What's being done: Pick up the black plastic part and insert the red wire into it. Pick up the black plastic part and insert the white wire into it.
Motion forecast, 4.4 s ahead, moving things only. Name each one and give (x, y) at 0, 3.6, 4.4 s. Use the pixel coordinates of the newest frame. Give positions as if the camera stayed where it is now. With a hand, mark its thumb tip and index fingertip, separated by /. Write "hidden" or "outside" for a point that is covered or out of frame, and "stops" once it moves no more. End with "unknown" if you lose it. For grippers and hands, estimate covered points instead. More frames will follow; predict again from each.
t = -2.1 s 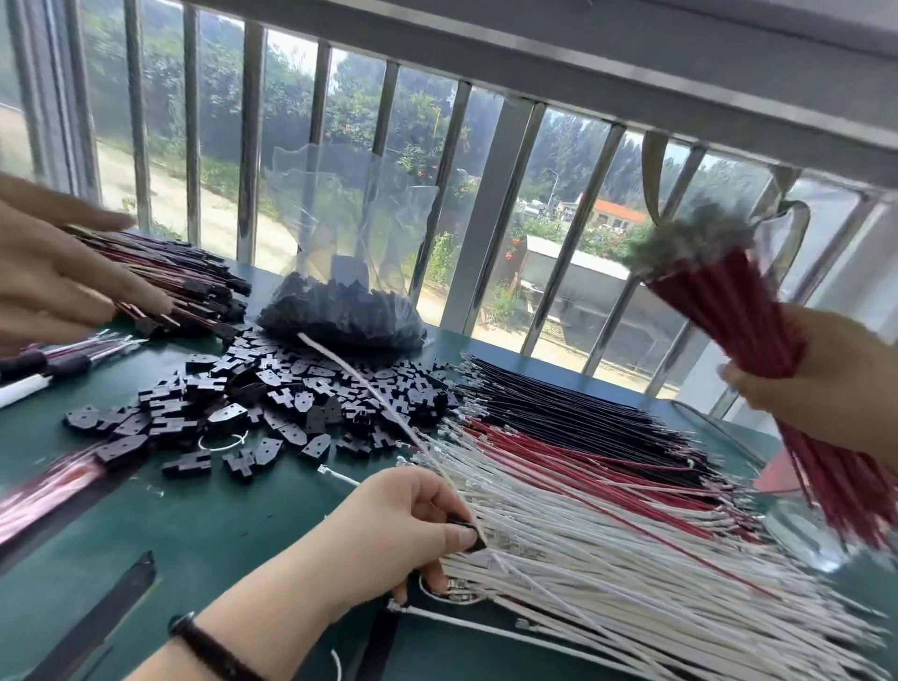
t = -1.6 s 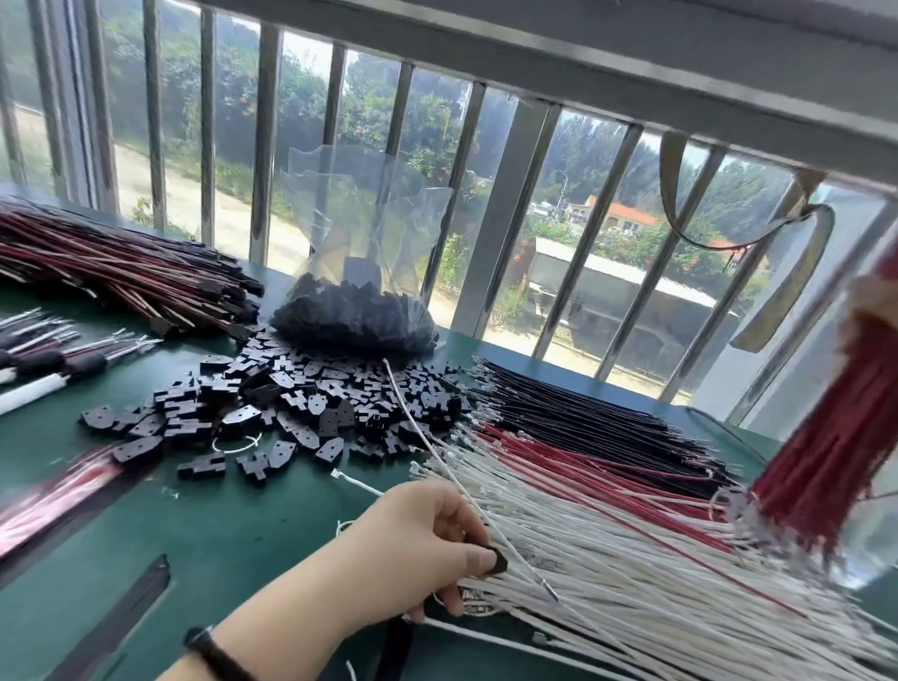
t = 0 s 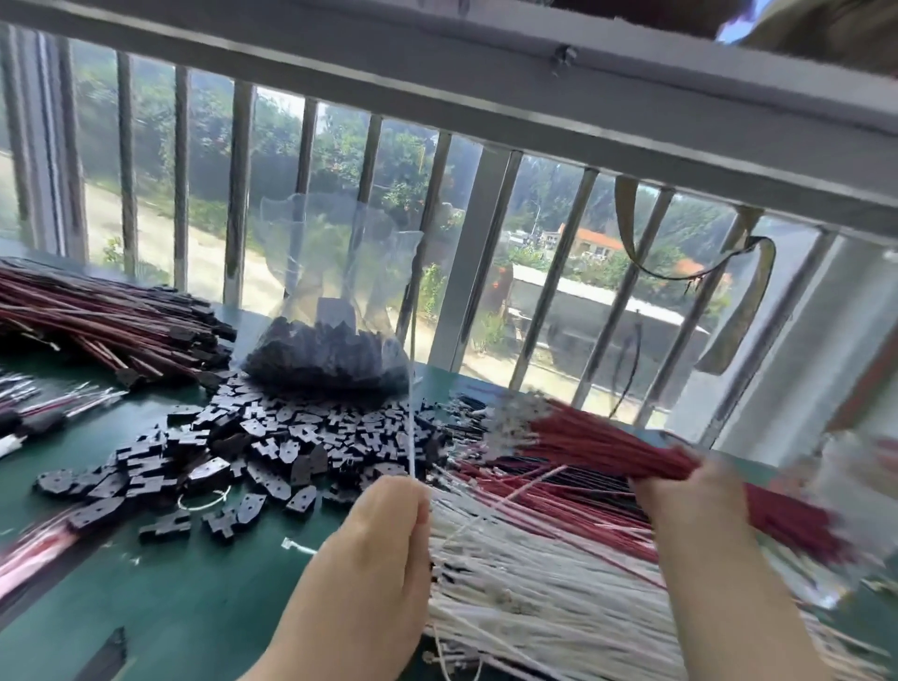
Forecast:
white wire: hidden (540, 666) outside

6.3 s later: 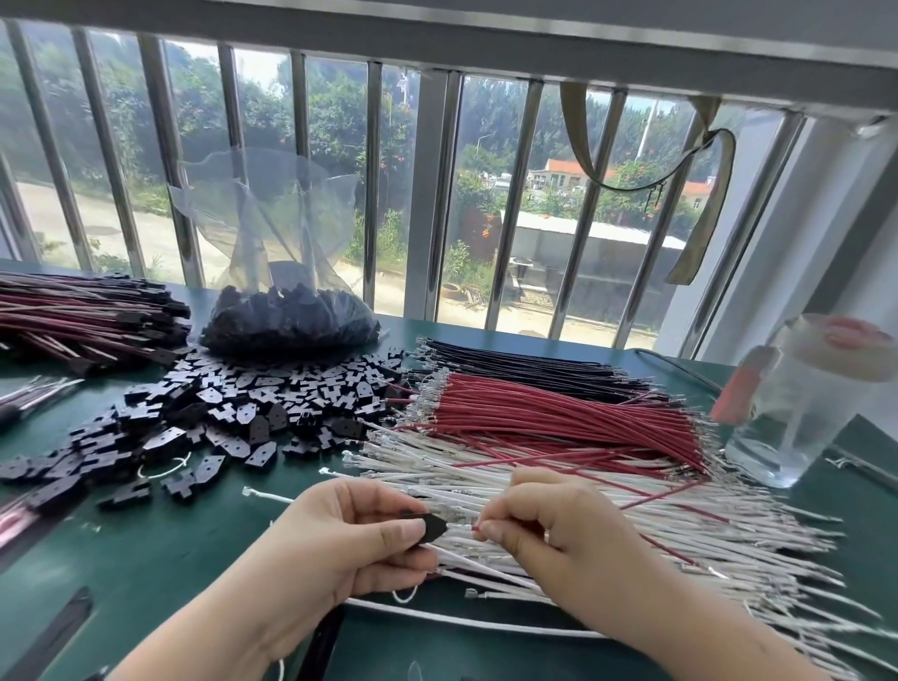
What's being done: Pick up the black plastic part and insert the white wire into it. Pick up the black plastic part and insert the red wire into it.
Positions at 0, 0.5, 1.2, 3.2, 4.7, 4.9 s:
red wire: (610, 513) (615, 512) (598, 516) hidden hidden (557, 518)
white wire: (512, 580) (545, 593) hidden hidden hidden hidden
right hand: (473, 526)/(471, 528) (485, 520)/(493, 524) (463, 539)/(470, 540) unknown

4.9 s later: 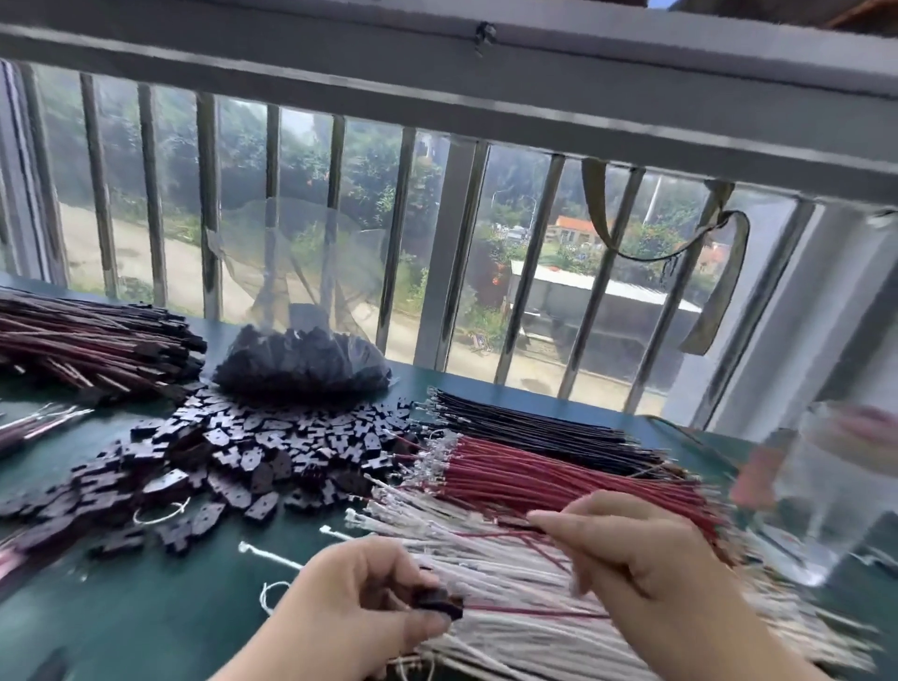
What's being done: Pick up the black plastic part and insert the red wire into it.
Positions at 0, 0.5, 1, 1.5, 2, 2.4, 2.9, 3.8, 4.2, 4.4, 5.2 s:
black plastic connector: (438, 604) (440, 604) (443, 609) (446, 617) (447, 618) (447, 626) (452, 630) (451, 634) (451, 618) (451, 623) (454, 616)
red wire: (575, 614) (606, 619) (609, 627) (613, 633) (617, 629) (611, 633) (624, 651) (634, 661) (629, 661) (627, 663) (618, 656)
black wire: (659, 536) (655, 613) (641, 623) (637, 627) (632, 619) (641, 633) (638, 625) (640, 612) (641, 627) (639, 623) (669, 567)
left hand: (456, 652)/(434, 608) (453, 640)/(445, 615) (460, 650)/(458, 615) (459, 659)/(461, 620) (461, 656)/(464, 615) (459, 662)/(459, 627) (470, 670)/(470, 630) (474, 662)/(465, 639) (473, 639)/(465, 614) (473, 648)/(463, 624) (473, 622)/(460, 610)
right hand: (556, 538)/(514, 520) (516, 599)/(512, 589) (502, 622)/(494, 609) (502, 622)/(493, 605) (500, 627)/(501, 623) (486, 636)/(492, 641) (488, 642)/(490, 635) (484, 655)/(493, 664) (480, 629)/(492, 629) (478, 630)/(491, 640) (497, 600)/(508, 613)

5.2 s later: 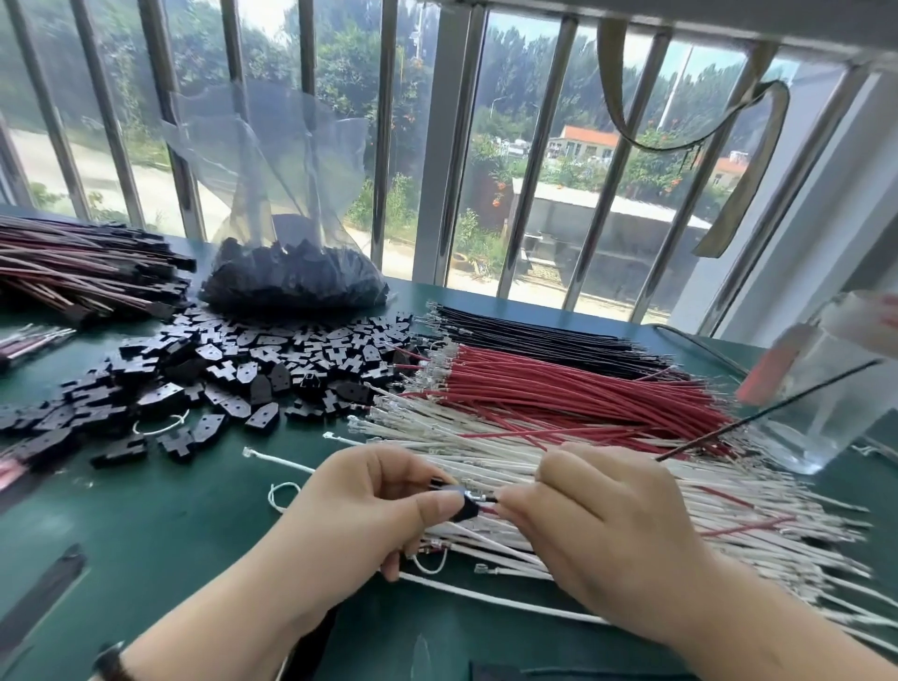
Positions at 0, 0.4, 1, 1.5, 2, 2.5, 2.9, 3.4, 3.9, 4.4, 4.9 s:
black plastic connector: (459, 503) (361, 425) (449, 497) (447, 500) (439, 490) (447, 492) (448, 496) (451, 497) (448, 504) (349, 405) outside
red wire: (624, 531) (505, 427) (611, 491) (611, 509) (606, 496) (613, 496) (616, 502) (617, 501) (615, 512) (528, 405) outside
black wire: (681, 449) (662, 462) (633, 484) (632, 489) (618, 490) (618, 489) (622, 482) (622, 493) (628, 490) (528, 395) outside
white wire: (519, 556) (500, 479) hidden hidden hidden hidden hidden (544, 561) (534, 498) (526, 443) outside
left hand: (478, 506)/(465, 498) (388, 442)/(392, 451) (465, 543)/(452, 499) (468, 535)/(465, 497) (464, 511)/(463, 484) (468, 527)/(464, 483) (467, 526)/(470, 484) (472, 526)/(469, 495) (479, 523)/(468, 496) (344, 412)/(347, 413) (354, 591)/(352, 603)
right hand: (502, 487)/(513, 499) (567, 439)/(567, 459) (509, 482)/(500, 490) (474, 493)/(471, 500) (487, 489)/(458, 464) (497, 495)/(491, 490) (500, 495)/(487, 490) (483, 501)/(472, 482) (479, 506)/(471, 498) (677, 461)/(698, 497) (539, 658)/(510, 634)

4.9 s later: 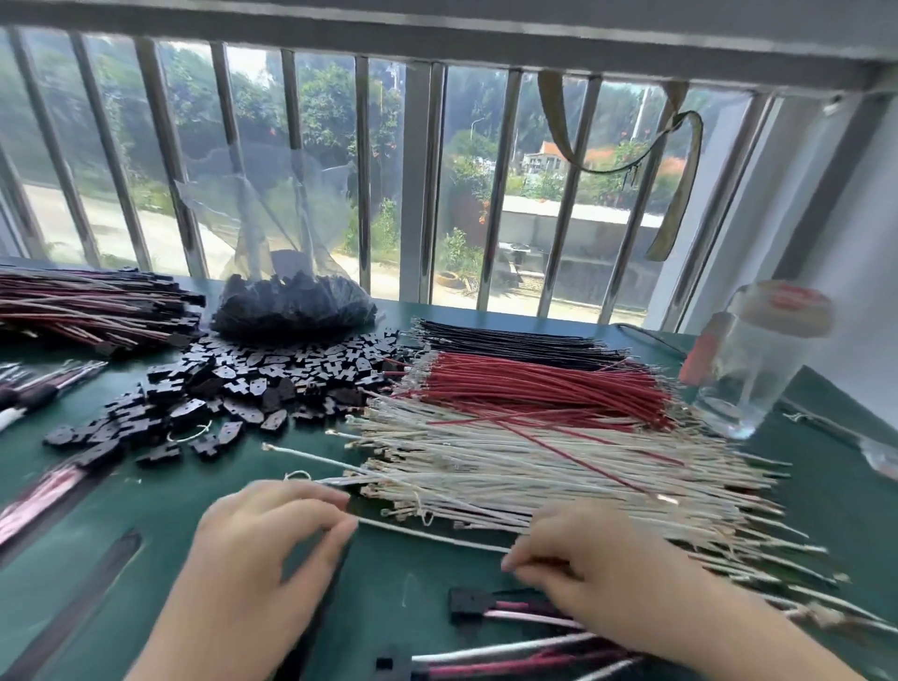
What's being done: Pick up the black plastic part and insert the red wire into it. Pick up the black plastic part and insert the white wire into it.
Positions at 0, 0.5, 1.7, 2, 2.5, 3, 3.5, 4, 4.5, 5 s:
black plastic connector: hidden hidden hidden (396, 463) (408, 461) (411, 476) (417, 486) (419, 492) (419, 483) (431, 490)
white wire: hidden hidden hidden (465, 437) (448, 476) (463, 476) (463, 484) (475, 484) stops

